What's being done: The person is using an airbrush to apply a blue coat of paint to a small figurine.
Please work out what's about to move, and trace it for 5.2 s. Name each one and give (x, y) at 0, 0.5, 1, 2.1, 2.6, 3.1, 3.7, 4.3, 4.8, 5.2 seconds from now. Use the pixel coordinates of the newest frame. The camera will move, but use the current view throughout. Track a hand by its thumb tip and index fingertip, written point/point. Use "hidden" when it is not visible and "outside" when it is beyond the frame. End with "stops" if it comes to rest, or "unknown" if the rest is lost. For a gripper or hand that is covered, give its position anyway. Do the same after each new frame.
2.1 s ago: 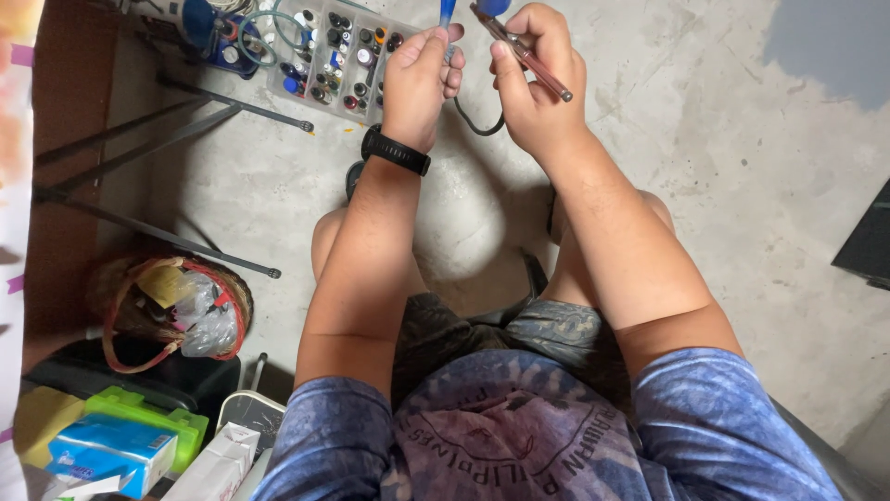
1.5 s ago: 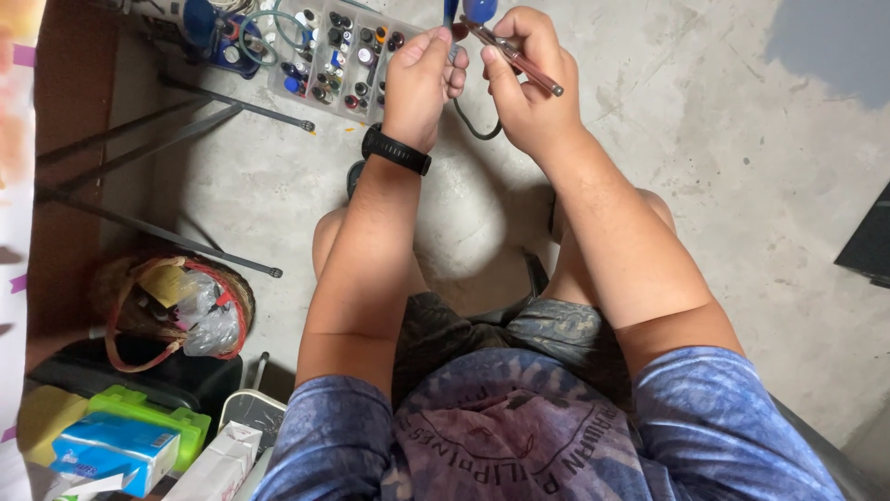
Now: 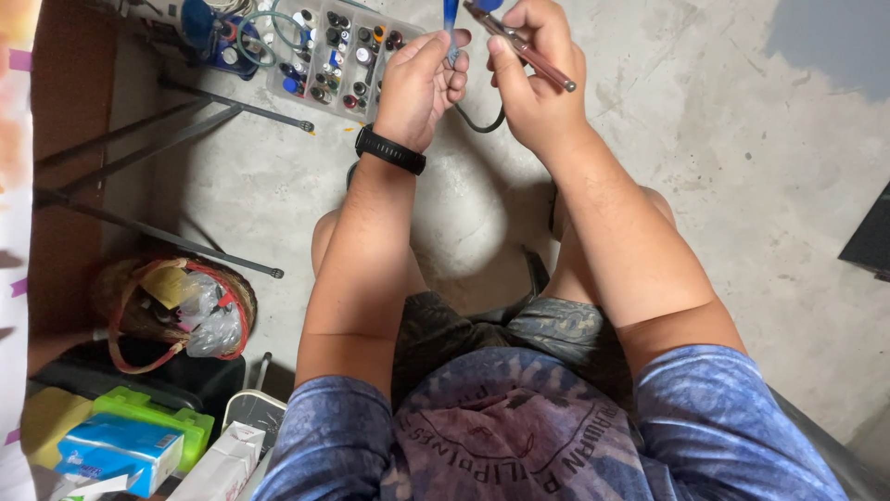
airbrush with blue paint cup: (517, 43) (520, 46) (517, 49) (541, 39) (549, 38) (562, 36) (555, 38) (535, 42) stops
small blue figurine arm: (451, 17) (451, 18) (452, 17) (455, 18) (460, 20) (464, 21) (469, 22) (438, 14) (449, 15) (453, 15)
left hand: (446, 34)/(466, 38) (449, 35)/(467, 37) (449, 34)/(467, 38) (449, 36)/(467, 39) (453, 39)/(472, 44) (456, 42)/(474, 47) (460, 44)/(479, 49) (428, 35)/(453, 40) (440, 41)/(462, 49) (442, 41)/(464, 53)
right hand: (499, 43)/(509, 28) (499, 40)/(512, 27) (495, 46)/(507, 30) (516, 27)/(532, 13) (523, 24)/(537, 13) (531, 15)/(548, 6) (527, 21)/(542, 17) (517, 39)/(527, 14) (511, 39)/(525, 25) (512, 36)/(524, 17)

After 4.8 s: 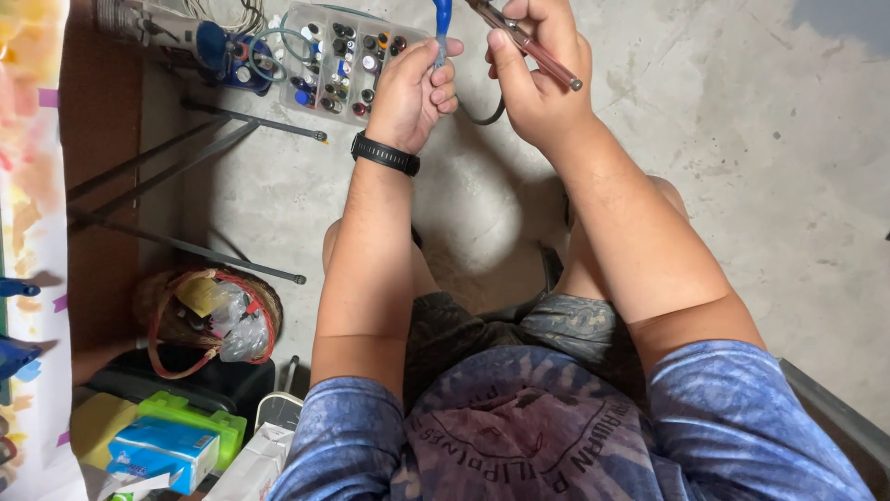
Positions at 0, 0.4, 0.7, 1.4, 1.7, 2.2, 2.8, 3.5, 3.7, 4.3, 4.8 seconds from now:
airbrush with blue paint cup: (519, 36) (520, 33) (525, 26) outside (534, 0) outside (536, 4) outside (535, 1) stops
small blue figurine arm: (442, 17) (446, 16) (437, 7) (149, 4) outside outside outside outside stops
blue figurine body with legs: (11, 334) (11, 334) (11, 334) (11, 334) (11, 334) (11, 334) (11, 334) (11, 334) (11, 334) outside outside
left hand: (434, 42)/(457, 49) (437, 43)/(460, 53) (428, 40)/(450, 45) (151, 82)/(118, 61) outside outside outside outside outside outside outside
right hand: (499, 36)/(512, 21) (500, 33)/(511, 12) (502, 24)/(512, 4) outside (521, 4)/outside (529, 4)/outside (524, 9)/outside (531, 0)/outside (524, 6)/outside stops

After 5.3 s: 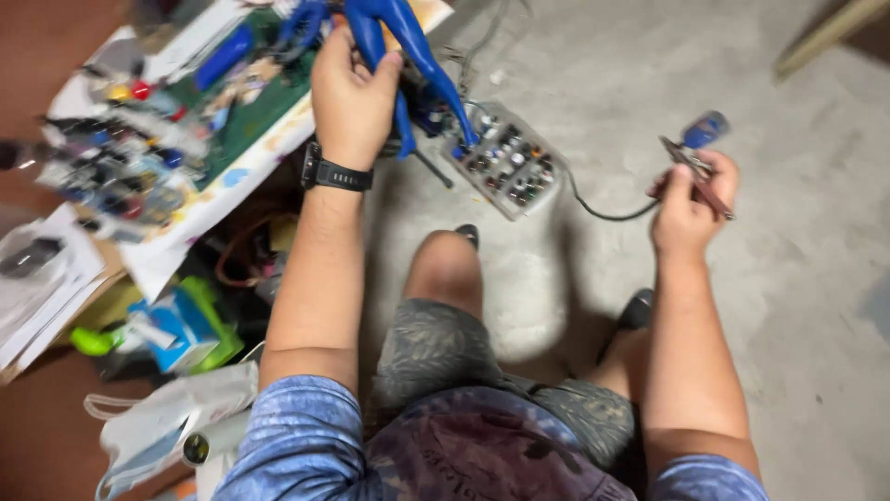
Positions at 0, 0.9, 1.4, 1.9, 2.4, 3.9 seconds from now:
airbrush with blue paint cup: (694, 173) (675, 179) (663, 176) (669, 174) (671, 176) (655, 169)
blue figurine body with legs: (381, 17) (584, 97) (585, 100) (582, 103) (564, 107) (567, 113)
left hand: (394, 53)/(375, 56) (567, 79)/(552, 70) (567, 81)/(553, 77) (562, 85)/(543, 98) (558, 91)/(546, 89) (555, 105)/(538, 112)
right hand: (686, 168)/(702, 159) (665, 173)/(679, 166) (651, 169)/(666, 166) (658, 167)/(674, 162) (659, 168)/(676, 158) (644, 164)/(656, 159)

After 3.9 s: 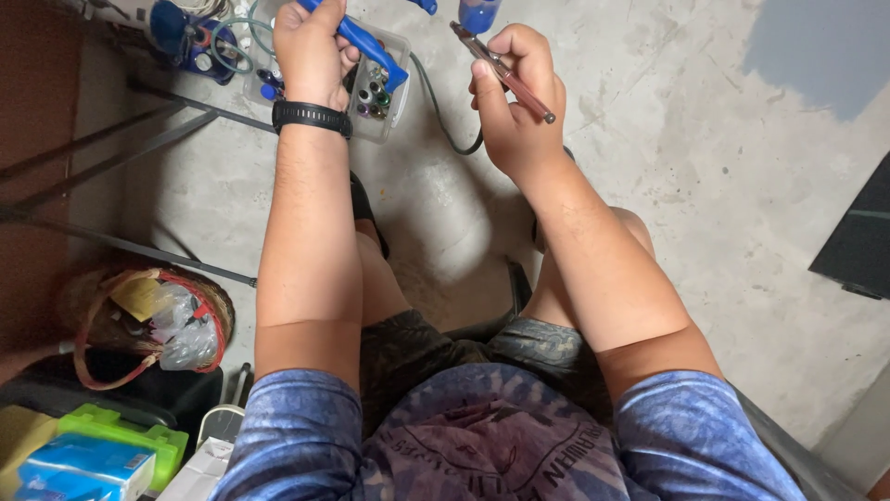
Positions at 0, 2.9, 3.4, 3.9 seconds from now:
airbrush with blue paint cup: (501, 68) (485, 91) (479, 92) (535, 80)
blue figurine body with legs: (348, 25) hidden (403, 25) (324, 30)
right hand: (483, 67)/(496, 51) (468, 88)/(479, 74) (464, 93)/(473, 80) (517, 75)/(535, 49)

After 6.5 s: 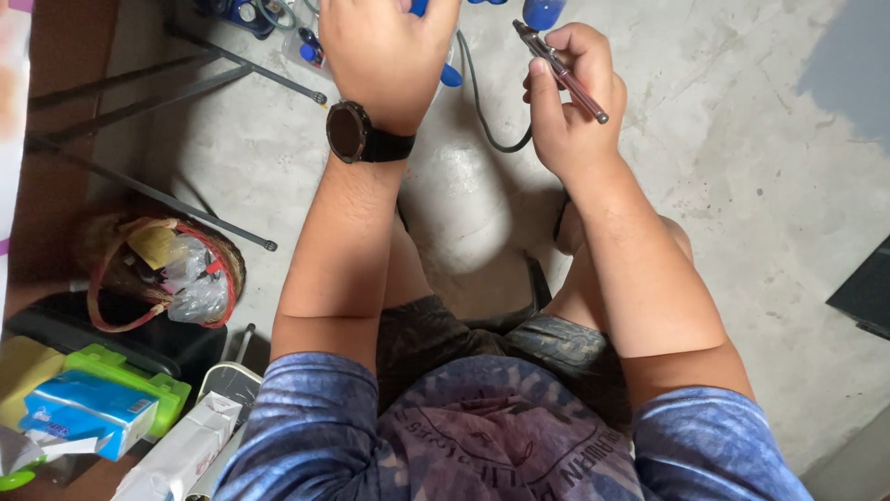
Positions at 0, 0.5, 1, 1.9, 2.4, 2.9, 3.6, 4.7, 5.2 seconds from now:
airbrush with blue paint cup: (558, 68) (554, 88) (556, 92) (638, 27) (648, 14) (654, 15) (676, 16) (661, 23) (620, 95)
blue figurine body with legs: (426, 11) (451, 19) (452, 7) outside outside outside outside outside outside
left hand: outside/(399, 22) outside/(389, 14) outside outside outside (447, 2)/outside (446, 7)/outside (425, 10)/outside (429, 18)/outside
right hand: (543, 65)/(556, 44) (537, 80)/(552, 67) (540, 84)/(554, 67) (606, 24)/(605, 22) (622, 10)/(615, 30) (641, 10)/outside (665, 9)/outside (648, 13)/outside (607, 87)/(629, 59)

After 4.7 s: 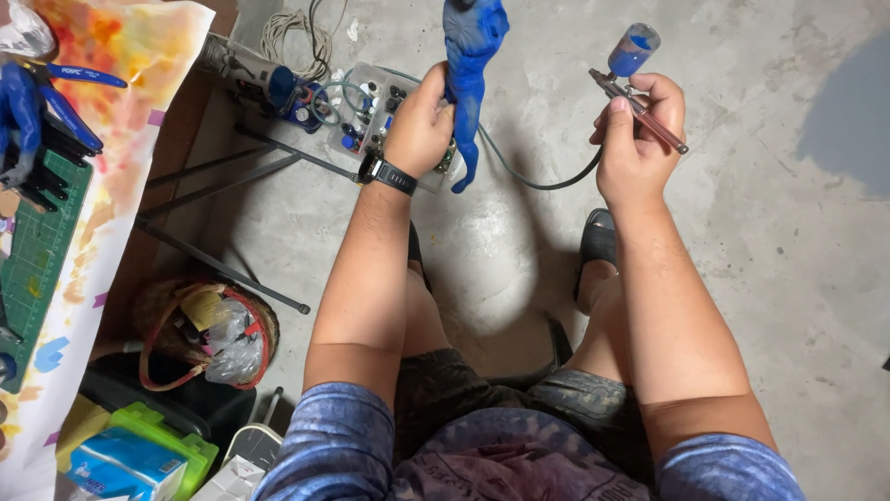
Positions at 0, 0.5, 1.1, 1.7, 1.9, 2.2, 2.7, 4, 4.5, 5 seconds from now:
airbrush with blue paint cup: (634, 107) (602, 162) (605, 160) (613, 152) (619, 150) (632, 142) (634, 147) (633, 156) (622, 158) (615, 155)
blue figurine body with legs: (467, 72) (480, 89) (491, 94) (493, 96) (492, 97) (493, 96) (484, 93) (513, 127) stops
left hand: (444, 106)/(460, 71) (448, 112)/(467, 76) (457, 113)/(476, 77) (458, 114)/(478, 82) (458, 114)/(479, 82) (457, 114)/(477, 82) (478, 115)/(488, 98) (520, 166)/(533, 150) stops
right hand: (623, 100)/(636, 84) (590, 157)/(605, 136) (590, 152)/(608, 142) (601, 146)/(619, 136) (606, 142)/(625, 132) (618, 136)/(636, 125) (622, 141)/(640, 123) (620, 146)/(637, 140) (608, 149)/(626, 130) (600, 146)/(614, 139)

